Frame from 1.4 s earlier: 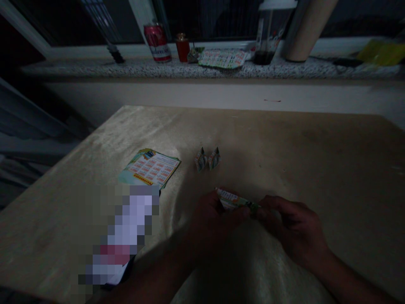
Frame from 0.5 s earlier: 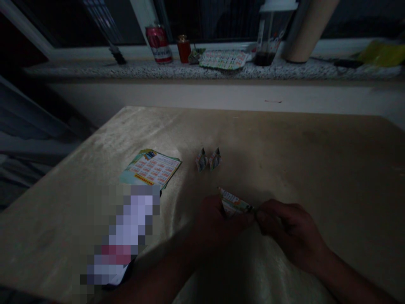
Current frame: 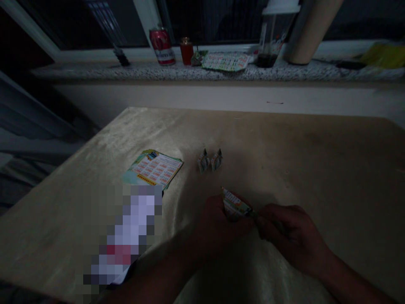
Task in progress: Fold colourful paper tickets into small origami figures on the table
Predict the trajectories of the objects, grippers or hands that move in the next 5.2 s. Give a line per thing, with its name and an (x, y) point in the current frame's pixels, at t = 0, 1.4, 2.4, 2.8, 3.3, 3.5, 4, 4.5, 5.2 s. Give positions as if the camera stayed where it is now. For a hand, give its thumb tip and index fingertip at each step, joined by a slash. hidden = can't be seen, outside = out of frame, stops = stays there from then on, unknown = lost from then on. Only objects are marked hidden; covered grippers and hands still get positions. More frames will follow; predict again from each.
folded colourful paper ticket: (236, 204) (237, 200) (239, 203) (242, 205) (257, 216) (262, 222) (274, 239) (267, 227) (253, 226)
left hand: (254, 221)/(247, 217) (254, 216)/(244, 209) (242, 197)/(241, 201) (247, 209)/(246, 203) (260, 232)/(270, 201) (266, 241)/(285, 210) (264, 249)/(287, 215) (259, 242)/(278, 205) (248, 217)/(259, 200)
right hand: (256, 218)/(262, 236) (258, 216)/(263, 234) (254, 212)/(259, 238) (253, 211)/(254, 226) (251, 213)/(257, 218) (255, 218)/(252, 217) (268, 230)/(270, 242) (254, 223)/(259, 239) (254, 238)/(241, 221)

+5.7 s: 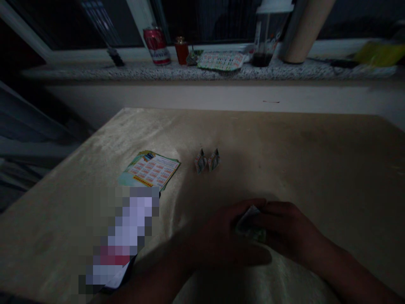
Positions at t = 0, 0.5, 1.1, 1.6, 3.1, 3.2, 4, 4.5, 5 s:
folded colourful paper ticket: (251, 225) (258, 214) (255, 211) (253, 204) (252, 215) (252, 216) (249, 220) (251, 227) (255, 237)
left hand: (272, 258)/(272, 207) (267, 252)/(260, 196) (250, 232)/(256, 228) (246, 218)/(252, 215) (252, 214)/(258, 218) (251, 214)/(257, 218) (244, 208)/(246, 216) (246, 213)/(245, 221) (248, 225)/(248, 227)
right hand: (250, 234)/(242, 230) (255, 236)/(255, 229) (262, 237)/(255, 225) (261, 216)/(258, 213) (255, 218)/(255, 225) (254, 219)/(254, 224) (253, 213)/(260, 208) (252, 219)/(250, 202) (254, 225)/(252, 234)

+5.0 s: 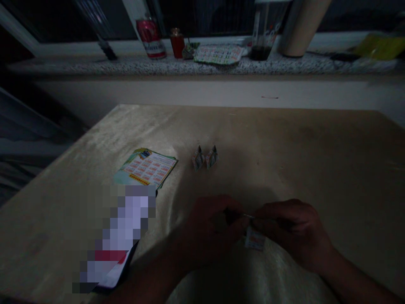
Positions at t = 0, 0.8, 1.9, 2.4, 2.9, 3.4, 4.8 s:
folded colourful paper ticket: (253, 234) (252, 220) (253, 221) (253, 220) (251, 215) (251, 213) (252, 240)
left hand: (246, 222)/(246, 224) (247, 224)/(252, 223) (245, 222)/(250, 223) (243, 220)/(247, 223) (239, 213)/(243, 218) (239, 211)/(241, 217) (251, 226)/(250, 228)
right hand: (252, 222)/(250, 231) (257, 223)/(251, 221) (260, 221)/(255, 224) (260, 221)/(256, 223) (261, 220)/(260, 221) (264, 217)/(262, 219) (251, 229)/(252, 229)

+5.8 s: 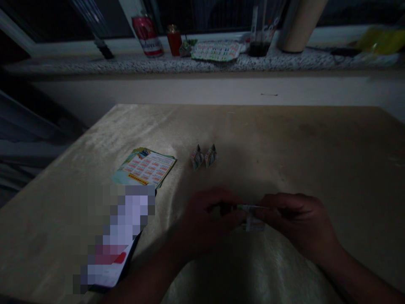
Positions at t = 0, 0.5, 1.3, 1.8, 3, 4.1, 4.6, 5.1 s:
folded colourful paper ticket: (251, 218) (251, 201) (248, 205) (250, 209) (250, 210) (249, 224) (249, 241) (250, 245)
left hand: (247, 216)/(245, 211) (235, 212)/(245, 210) (248, 218)/(247, 217) (249, 219)/(241, 223) (252, 221)/(243, 223) (246, 221)/(248, 222) (247, 225)/(248, 228) (246, 227)/(244, 231)
right hand: (253, 214)/(255, 215) (261, 205)/(259, 215) (249, 220)/(255, 230) (248, 219)/(255, 232) (252, 226)/(257, 232) (249, 221)/(250, 226) (250, 229)/(247, 230) (248, 232)/(246, 233)

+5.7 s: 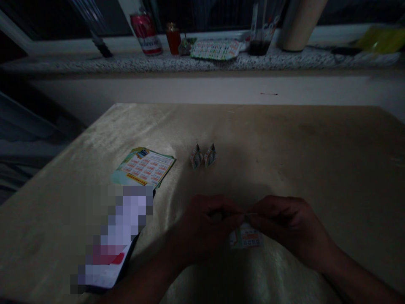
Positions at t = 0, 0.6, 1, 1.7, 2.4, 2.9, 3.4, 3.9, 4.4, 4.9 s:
folded colourful paper ticket: (246, 233) (244, 234) (245, 230) (246, 224) (250, 234) (247, 235) (245, 228) (246, 225) (246, 218) (249, 219)
left hand: (244, 220)/(245, 223) (244, 219)/(246, 223) (245, 218)/(245, 218) (244, 214)/(244, 218) (247, 221)/(246, 225) (246, 219)/(246, 225) (244, 217)/(244, 223) (242, 213)/(244, 216) (241, 212)/(240, 216) (243, 217)/(242, 217)
right hand: (248, 220)/(248, 225) (249, 219)/(249, 226) (251, 216)/(252, 221) (249, 213)/(249, 213) (246, 216)/(247, 226) (248, 218)/(247, 227) (248, 213)/(247, 222) (248, 212)/(245, 219) (246, 212)/(245, 218) (248, 209)/(244, 213)

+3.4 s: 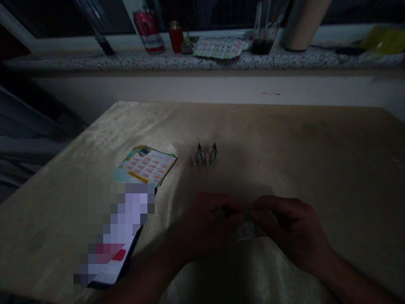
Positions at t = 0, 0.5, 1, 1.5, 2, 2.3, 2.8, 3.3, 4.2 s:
folded colourful paper ticket: (247, 227) (247, 224) (248, 217) (251, 218) (248, 215) (248, 221) (246, 223) (249, 235) (247, 226)
left hand: (246, 216)/(246, 222) (244, 212)/(246, 215) (242, 211)/(242, 215) (245, 216)/(244, 217) (248, 214)/(244, 220) (249, 217)/(245, 220) (246, 215)/(242, 223) (246, 219)/(248, 223) (244, 209)/(245, 211)
right hand: (250, 212)/(249, 221) (250, 211)/(247, 218) (248, 211)/(247, 217) (250, 208)/(246, 212) (248, 214)/(252, 216) (249, 215)/(256, 220) (248, 215)/(251, 218) (247, 220)/(245, 221) (250, 213)/(250, 218)

